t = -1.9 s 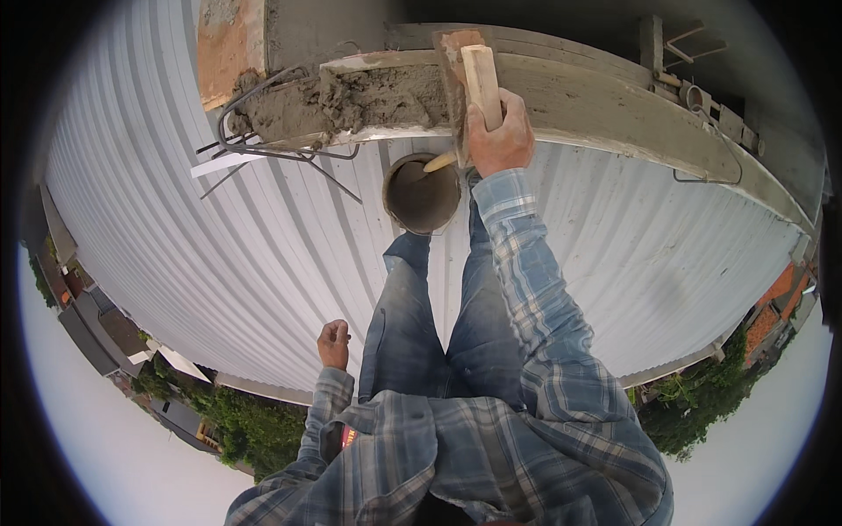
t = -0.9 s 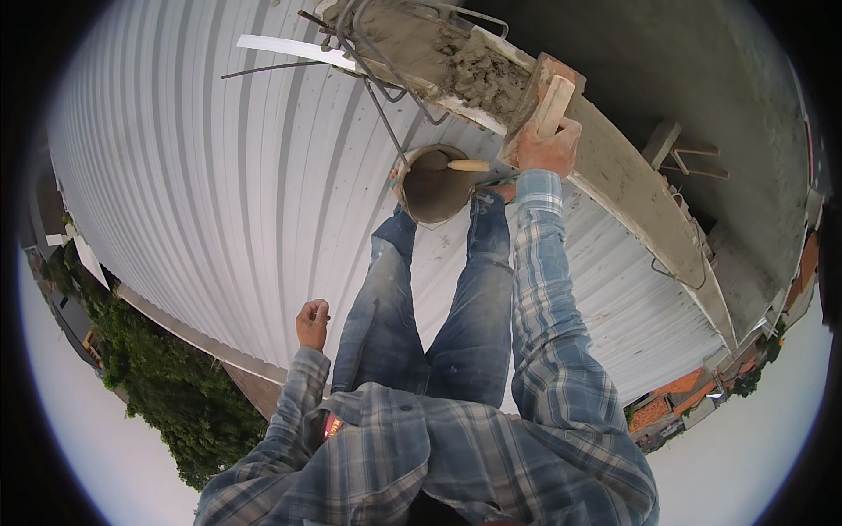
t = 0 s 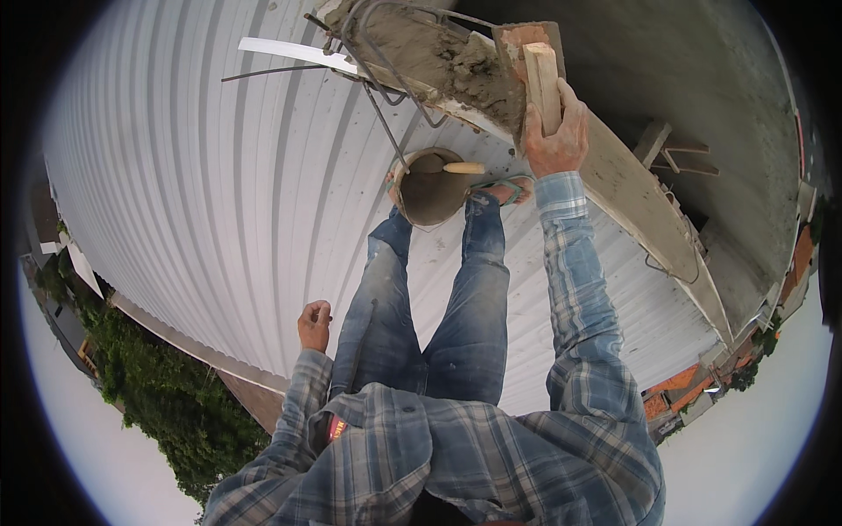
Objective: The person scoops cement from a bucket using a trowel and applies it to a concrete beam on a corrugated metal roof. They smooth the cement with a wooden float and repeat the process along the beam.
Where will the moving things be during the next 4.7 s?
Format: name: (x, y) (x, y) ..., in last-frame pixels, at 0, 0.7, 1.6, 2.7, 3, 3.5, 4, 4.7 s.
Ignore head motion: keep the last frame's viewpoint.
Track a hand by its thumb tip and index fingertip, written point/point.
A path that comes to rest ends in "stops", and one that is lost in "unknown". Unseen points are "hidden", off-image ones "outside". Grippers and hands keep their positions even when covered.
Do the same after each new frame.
wooden float: (534, 82) (533, 98) (525, 102) (564, 137) (529, 104) (514, 114) (549, 116) (490, 123)
left hand: (325, 305)/(325, 306) (328, 307)/(328, 308) (328, 305)/(328, 306) (333, 75)/(305, 63) (346, 207)/(331, 199) (334, 242)/(325, 234) (345, 251)/(336, 244) (342, 267)/(335, 263)
right hand: (534, 114)/(555, 85) (526, 122)/(539, 95) (523, 120)/(544, 98) (543, 136)/(567, 117) (520, 120)/(540, 98) (528, 142)/(538, 114) (544, 136)/(561, 107) (503, 130)/(511, 111)

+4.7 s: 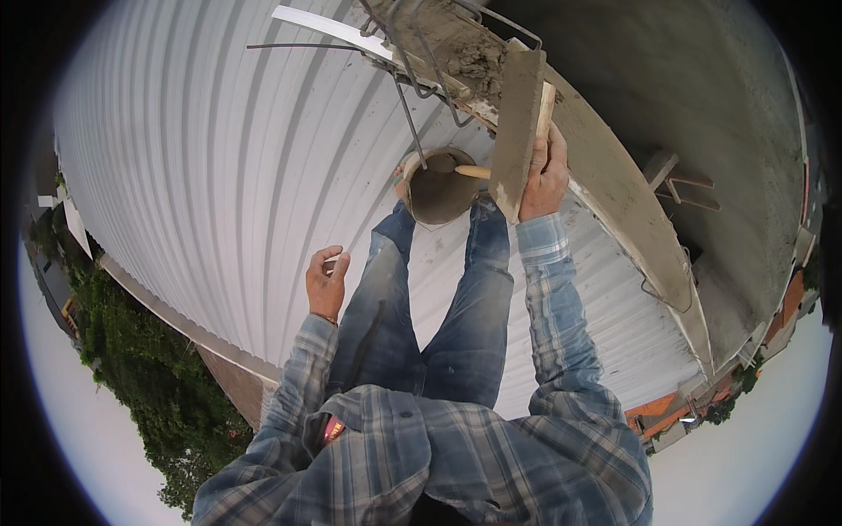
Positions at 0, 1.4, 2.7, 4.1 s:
wooden float: (521, 129) (527, 132) (546, 110) (530, 150)
left hand: (346, 254)/(338, 248) (355, 254)/(349, 248) (354, 258)/(349, 252) (360, 258)/(355, 252)
right hand: (534, 138)/(542, 120) (540, 140)/(548, 132) (557, 121)/(557, 114) (560, 160)/(557, 150)

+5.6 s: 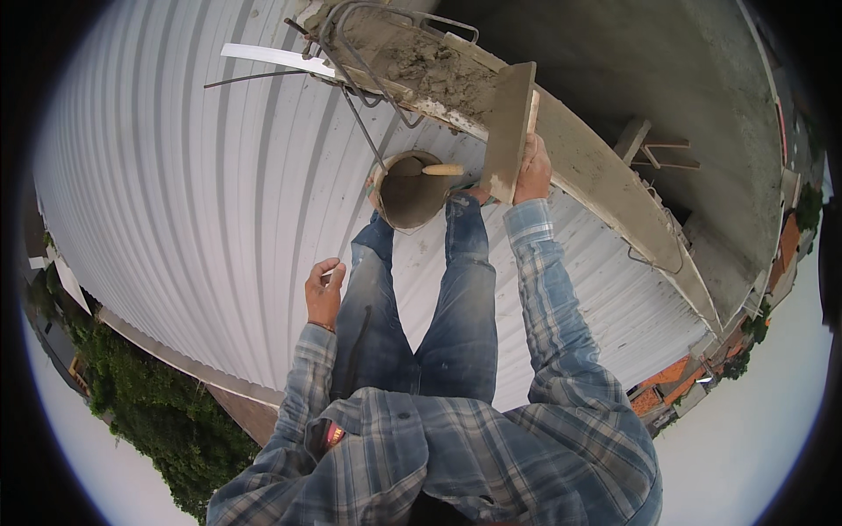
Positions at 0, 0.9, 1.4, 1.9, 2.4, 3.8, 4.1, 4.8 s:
wooden float: (513, 131) (496, 101) (515, 138) (459, 106) (444, 97) (505, 125) (512, 118) (502, 105)
left hand: (342, 267)/(337, 263) (334, 269)/(329, 263) (331, 266)/(326, 261) stops
right hand: (537, 135)/(526, 133) (493, 123)/(515, 107) (499, 150)/(521, 135) (457, 111)/(469, 95) (447, 112)/(454, 95) (505, 133)/(509, 126) (504, 129)/(525, 117) (500, 125)/(518, 103)

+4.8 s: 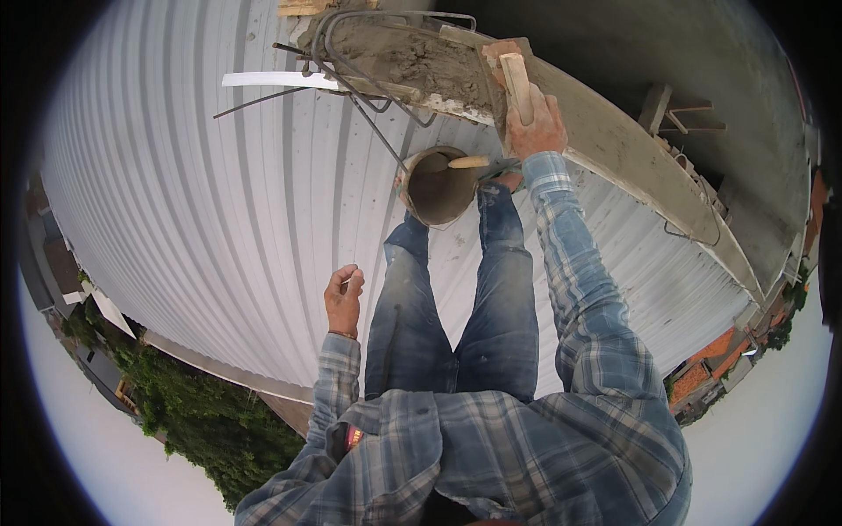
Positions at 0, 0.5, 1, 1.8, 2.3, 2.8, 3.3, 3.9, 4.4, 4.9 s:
wooden float: (512, 89) (492, 66) (481, 66) (480, 82) (515, 117) (488, 103) (500, 78) (522, 109) (479, 70) (479, 70)
right hand: (513, 111)/(528, 86) (515, 102)/(531, 78) (504, 97)/(521, 74) (481, 106)/(503, 81) (524, 139)/(531, 110) (515, 136)/(523, 107) (510, 104)/(531, 86) (507, 120)/(528, 103) (493, 101)/(512, 80) (490, 99)/(498, 70)

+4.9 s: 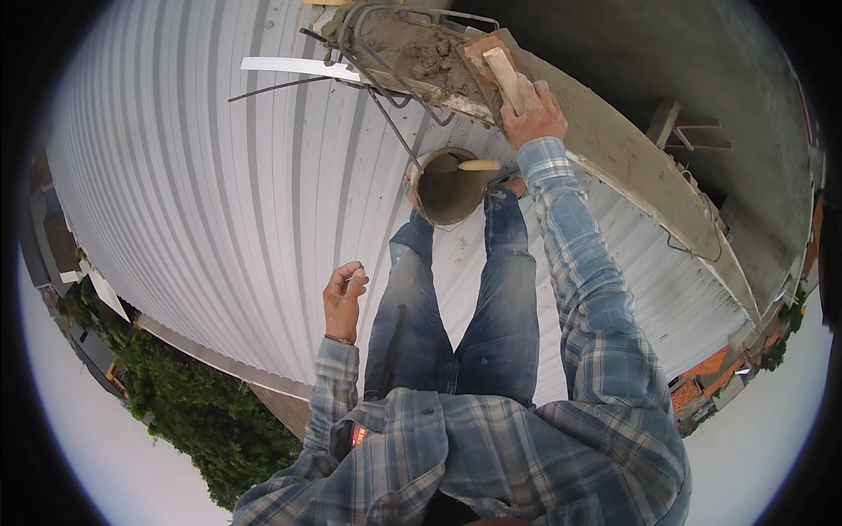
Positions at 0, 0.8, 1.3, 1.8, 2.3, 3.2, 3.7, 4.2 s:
wooden float: (500, 76) (614, 158) (622, 160) (525, 110) (677, 219) (675, 215) (556, 159) (577, 254)
bent rebar clamp: (357, 24) (357, 24) (357, 24) (357, 24) (357, 24) (357, 24) (344, 33) (588, 133)
left hand: (359, 272)/(359, 266) (349, 271)/(349, 266) (353, 255)/(351, 249) (396, 221)/(389, 216) (435, 209)/(423, 201) (350, 103)/(313, 93) (380, 45)/(338, 32) (591, 183)/(578, 128)
right hand: (509, 105)/(519, 78) (600, 158)/(618, 152) (615, 172)/(631, 169) (527, 136)/(544, 121) (674, 221)/(679, 223) (663, 212)/(666, 215) (550, 169)/(564, 164) (575, 263)/(581, 261)

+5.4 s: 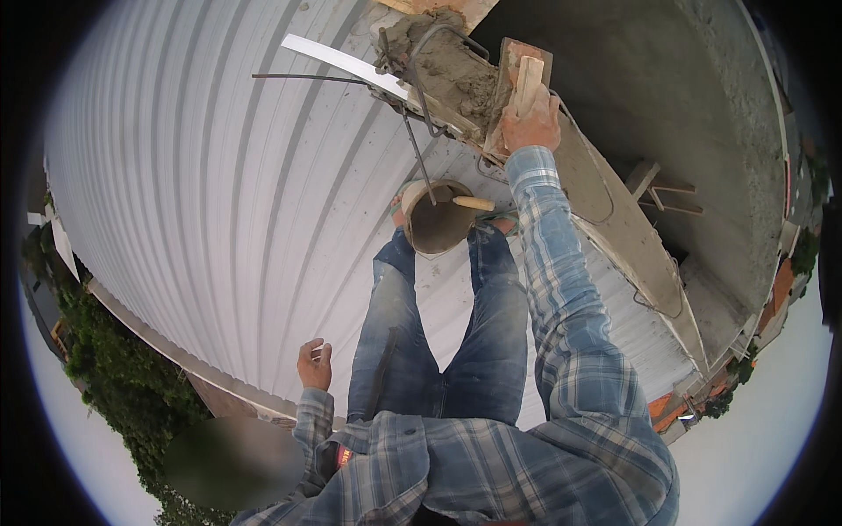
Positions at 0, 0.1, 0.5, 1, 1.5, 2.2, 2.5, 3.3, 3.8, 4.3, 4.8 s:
wooden float: (521, 92) (519, 99) (546, 107) (495, 144) (529, 136) (489, 146) (491, 151) (488, 127) (467, 113) (462, 113) (459, 110)
left hand: (326, 346)/(319, 342) (325, 348)/(318, 344) (340, 346)/(332, 341) (422, 318)/(383, 299) (427, 295)/(395, 287) stops
right hand: (516, 117)/(543, 94) (514, 119)/(540, 95) (543, 122)/(564, 103) (510, 151)/(515, 137) (529, 151)/(517, 138) (507, 152)/(512, 136) (516, 155)/(516, 139) (513, 127)/(512, 116) (500, 110)/(493, 102) (487, 107)/(479, 110) (487, 108)/(486, 104)

